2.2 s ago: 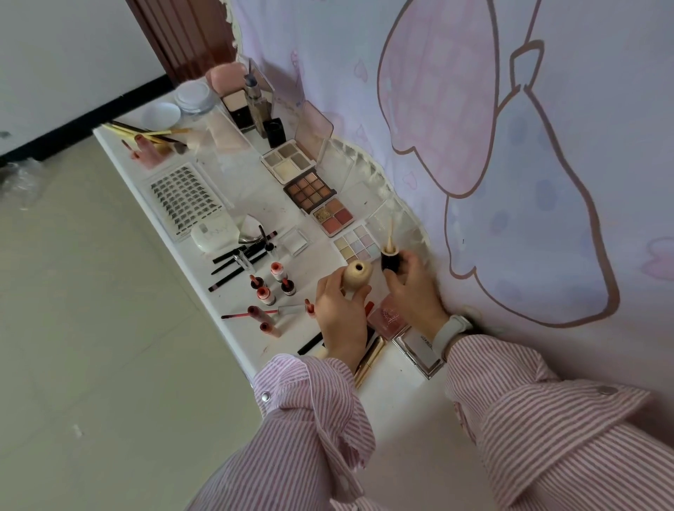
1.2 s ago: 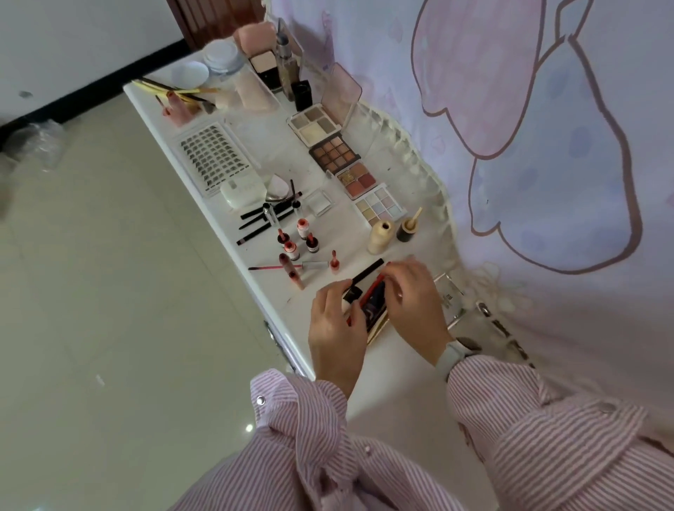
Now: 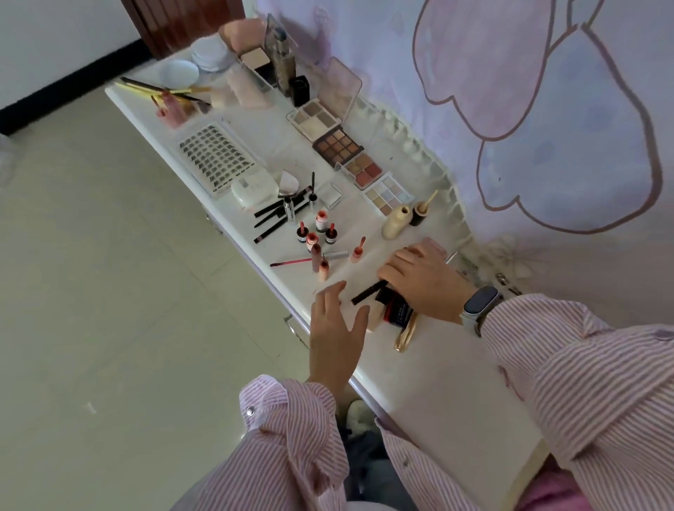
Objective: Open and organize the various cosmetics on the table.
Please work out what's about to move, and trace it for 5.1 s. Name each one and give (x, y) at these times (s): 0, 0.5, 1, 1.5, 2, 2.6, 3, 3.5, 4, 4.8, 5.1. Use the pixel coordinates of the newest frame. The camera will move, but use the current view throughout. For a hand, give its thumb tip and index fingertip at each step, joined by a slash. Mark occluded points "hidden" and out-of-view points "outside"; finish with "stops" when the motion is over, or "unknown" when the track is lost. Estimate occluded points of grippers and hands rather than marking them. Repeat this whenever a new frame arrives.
black eyebrow pencil: (375, 288) (399, 322) (419, 325) (375, 278) (352, 277) stops
short black pencil cap: hidden hidden hidden (335, 323) (363, 292) (381, 303) stops
peach lip gloss tube: (375, 315) (375, 315) (375, 315) (375, 315) (375, 315) (372, 317) (366, 326) (371, 323) (370, 324) (356, 311) (353, 299)
black lip gloss applicator cap: (384, 296) (384, 296) (384, 296) (384, 296) (384, 296) (385, 303) (383, 319) (390, 318) (391, 317) (377, 293) (378, 288)
left hand: (366, 304)/(348, 281) (386, 313)/(387, 303) (387, 327)/(376, 330) (327, 319)/(324, 315) (360, 294)/(349, 290) (386, 310)/(369, 312) (368, 319)/(366, 319) (373, 319)/(366, 311) (374, 325)/(363, 321) (366, 306)/(357, 301) (362, 301)/(348, 292)
right hand: (406, 290)/(388, 280) (393, 314)/(387, 313) (401, 301)/(403, 313) (386, 260)/(380, 260) (381, 274)/(375, 271) (377, 294)/(376, 300) (376, 308)/(363, 298) (384, 310)/(373, 303) (378, 318)/(367, 307) (374, 293)/(363, 279) (401, 280)/(384, 266)

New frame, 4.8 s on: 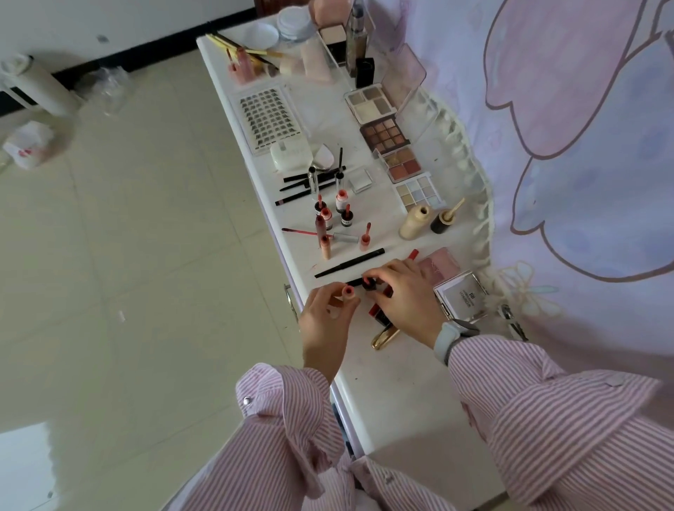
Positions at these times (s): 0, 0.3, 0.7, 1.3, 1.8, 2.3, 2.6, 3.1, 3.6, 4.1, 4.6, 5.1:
small purple bottle with white nozzle: (411, 287) (411, 290) (410, 293) (416, 289) (380, 304) stops
dark navy square cap: (382, 317) (382, 317) (382, 317) (353, 313) stops
red eyeliner pen: (388, 292) (388, 292) (388, 292) (388, 292) (388, 292) (375, 291) (400, 280) (378, 328) (381, 351) (379, 355) (378, 356) (379, 331)
left hand: (357, 294)/(350, 286) (355, 288)/(344, 276) (346, 308)/(332, 291) (364, 318)/(357, 305) (359, 321)/(345, 301) (352, 334)/(335, 303) (346, 330)/(334, 300) (350, 306)/(344, 294) (360, 336)/(357, 340) (360, 336)/(362, 340) (376, 352)/(371, 336) (345, 342)/(343, 340)
right hand: (369, 285)/(365, 268) (400, 281)/(388, 261) (416, 294)/(405, 280) (413, 297)/(415, 283) (389, 308)/(379, 286) (408, 275)/(388, 263) (430, 272)/(418, 271) (390, 305)/(384, 301) (390, 328)/(392, 329) (387, 335)/(384, 329) (386, 341)/(374, 332) (397, 322)/(390, 320)

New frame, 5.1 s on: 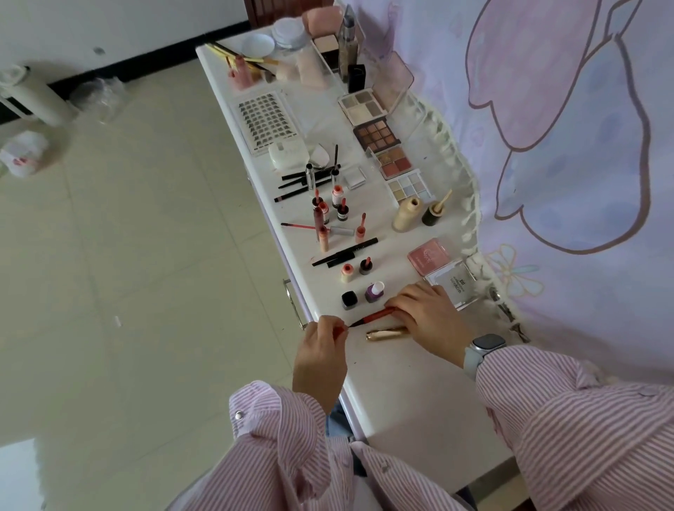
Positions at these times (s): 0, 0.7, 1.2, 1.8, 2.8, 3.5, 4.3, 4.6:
short red pen cap: (338, 331) (373, 327) (366, 322) stops
gold mascara tube: (390, 333) (396, 360) (397, 333) (382, 380) (395, 379) (401, 349) (421, 314) (416, 316)
left hand: (344, 327)/(342, 325) (375, 323)/(366, 321) (390, 347)/(390, 339) (345, 370)/(359, 406) (374, 373)/(381, 355) (370, 354)/(351, 318) (381, 371)/(345, 327) (381, 371)/(345, 327)
right hand: (392, 308)/(386, 308) (402, 362)/(397, 351) (403, 319)/(404, 319) (399, 362)/(395, 364) (394, 379)/(385, 384) (400, 361)/(398, 362) (399, 327)/(402, 321) (397, 329)/(399, 321)

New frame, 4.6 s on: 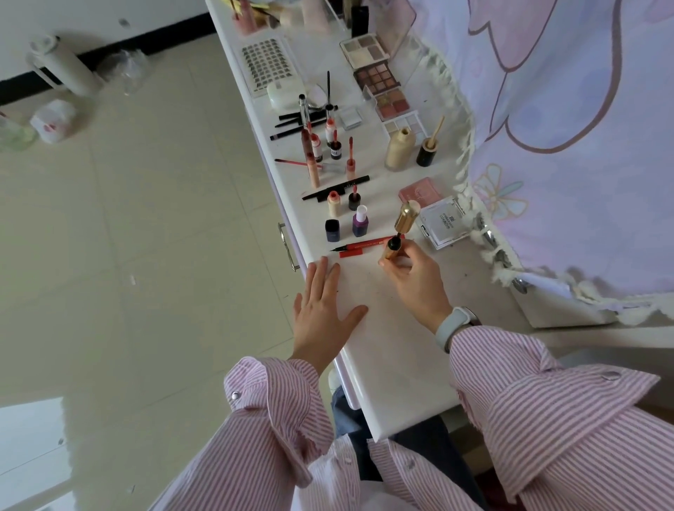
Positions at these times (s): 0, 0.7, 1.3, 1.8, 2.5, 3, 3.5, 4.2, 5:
silver powder compact: (443, 222) (439, 219) (426, 316) (377, 315) (359, 328) (366, 325) (384, 306) (379, 307) (386, 299)
left hand: (363, 301)/(331, 258) (363, 300)/(331, 259) (361, 302)/(334, 261) (342, 298)/(361, 305) (368, 306)/(360, 282) (368, 307)/(359, 279) (340, 302)/(346, 280) (393, 325)/(377, 305) (382, 324)/(360, 292)
right hand: (380, 258)/(384, 252) (423, 251)/(429, 219) (410, 304)/(425, 268) (383, 300)/(388, 304) (364, 325)/(373, 339) (368, 320)/(367, 321) (424, 294)/(416, 286) (405, 304)/(400, 295) (438, 248)/(433, 234)

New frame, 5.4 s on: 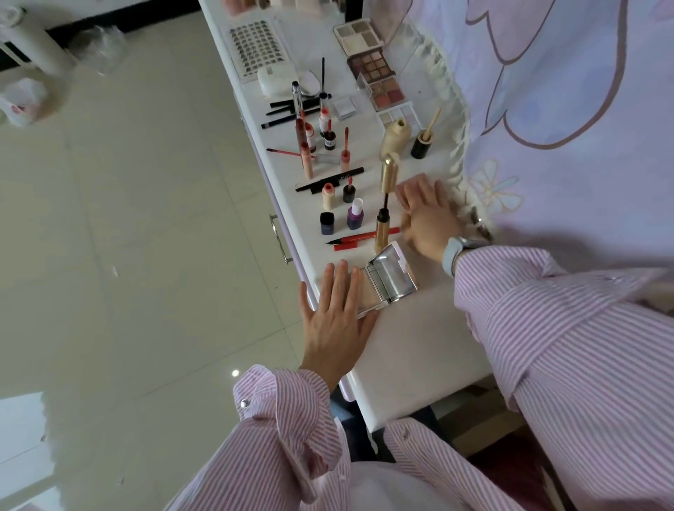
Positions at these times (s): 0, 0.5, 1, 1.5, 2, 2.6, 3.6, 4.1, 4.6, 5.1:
gold mascara tube: (384, 211) (384, 211) (384, 211) (384, 211) (384, 211) (384, 211) (369, 170) (397, 149) (389, 150) (389, 154)
pink blush palette: (415, 193) (411, 222) (397, 222) (354, 259) (366, 296) (394, 339) stops
left hand: (374, 304)/(351, 275) (384, 299)/(356, 267) (355, 258)/(352, 253) (351, 239)/(364, 250) (351, 279)/(368, 277) (385, 357)/(363, 327) (315, 249)/(300, 220) stops
right hand: (409, 220)/(407, 185) (404, 229)/(418, 216) (382, 232)/(391, 206) (362, 272)/(353, 251) (397, 262)/(386, 246) (421, 328)/(418, 307) (362, 191)/(381, 199) (380, 183)/(387, 175) (378, 181)/(380, 171) (374, 186)/(381, 173)

